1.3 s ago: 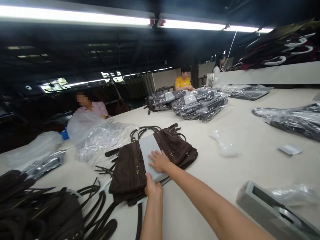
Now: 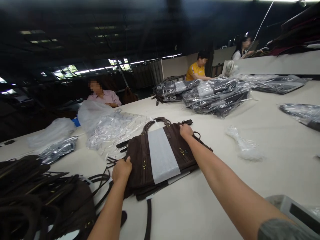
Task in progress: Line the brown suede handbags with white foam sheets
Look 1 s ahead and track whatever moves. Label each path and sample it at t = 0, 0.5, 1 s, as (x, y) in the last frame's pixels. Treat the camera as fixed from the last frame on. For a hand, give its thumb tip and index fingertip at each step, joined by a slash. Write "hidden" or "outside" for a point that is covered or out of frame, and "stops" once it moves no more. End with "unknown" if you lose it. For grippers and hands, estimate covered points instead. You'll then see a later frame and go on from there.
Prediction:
left hand: (129, 159)/(126, 163) (131, 170)/(130, 162) (128, 180)/(126, 174)
right hand: (181, 127)/(184, 130) (180, 135)/(179, 128) (182, 136)/(185, 131)

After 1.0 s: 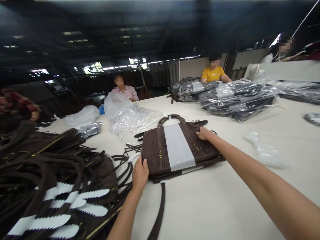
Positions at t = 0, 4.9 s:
brown suede handbag with white foam band: (178, 146) (192, 168)

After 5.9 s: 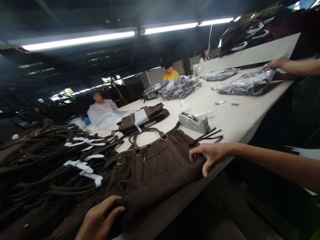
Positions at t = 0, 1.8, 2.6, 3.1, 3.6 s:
brown suede handbag: (153, 172) (152, 168) (153, 169) (153, 164) (151, 166)
left hand: (122, 208)/(122, 203) (123, 197)/(126, 197) (134, 195)/(142, 192) (122, 198)/(130, 192) (127, 208)/(131, 193)
right hand: (202, 174)/(194, 162) (166, 162)/(171, 158) (180, 172)/(180, 173) (188, 156)/(191, 161) (193, 160)/(186, 158)

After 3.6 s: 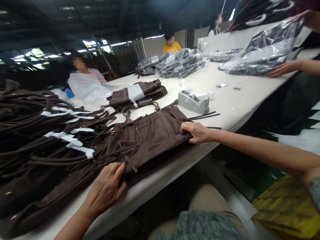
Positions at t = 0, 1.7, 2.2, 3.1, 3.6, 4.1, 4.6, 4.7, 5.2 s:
brown suede handbag: (147, 141) (109, 60) (141, 142) (152, 143) (147, 140) stops
left hand: (122, 177)/(126, 165) outside unknown
right hand: (190, 139)/(184, 136) (170, 2)/outside (188, 137)/(180, 135) (207, 140)/(193, 136) (170, 140)/(164, 131) (166, 136)/(165, 126) (180, 129)/(182, 119) (185, 127)/(188, 118) (186, 122)/(189, 121)

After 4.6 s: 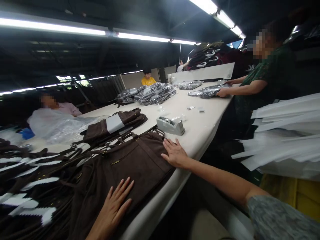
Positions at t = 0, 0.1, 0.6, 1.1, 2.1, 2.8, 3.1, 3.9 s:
brown suede handbag: (125, 175) (125, 175) (125, 175) (131, 167) (123, 165) (123, 165) (120, 168) (116, 168)
left hand: (127, 199)/(132, 182) (125, 198)/(130, 182) (132, 161)/(133, 159) (154, 153)/(151, 152) (155, 141)/(151, 138) (161, 148)/(156, 145) (158, 145)/(153, 144) (158, 139)/(152, 138)
right hand: (162, 154)/(162, 143) (166, 150)/(167, 141) (166, 146)/(169, 143) (168, 146)/(170, 146) unknown

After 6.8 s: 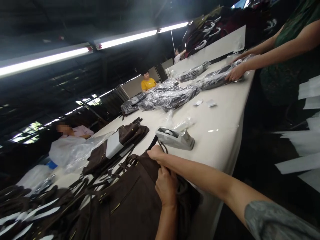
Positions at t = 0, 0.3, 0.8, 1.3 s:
brown suede handbag: (134, 207) (132, 225) (129, 226) (130, 222)
left hand: (169, 169)/(165, 166) (171, 178)/(170, 174) (192, 195)/(174, 177) (191, 207)/(194, 189)

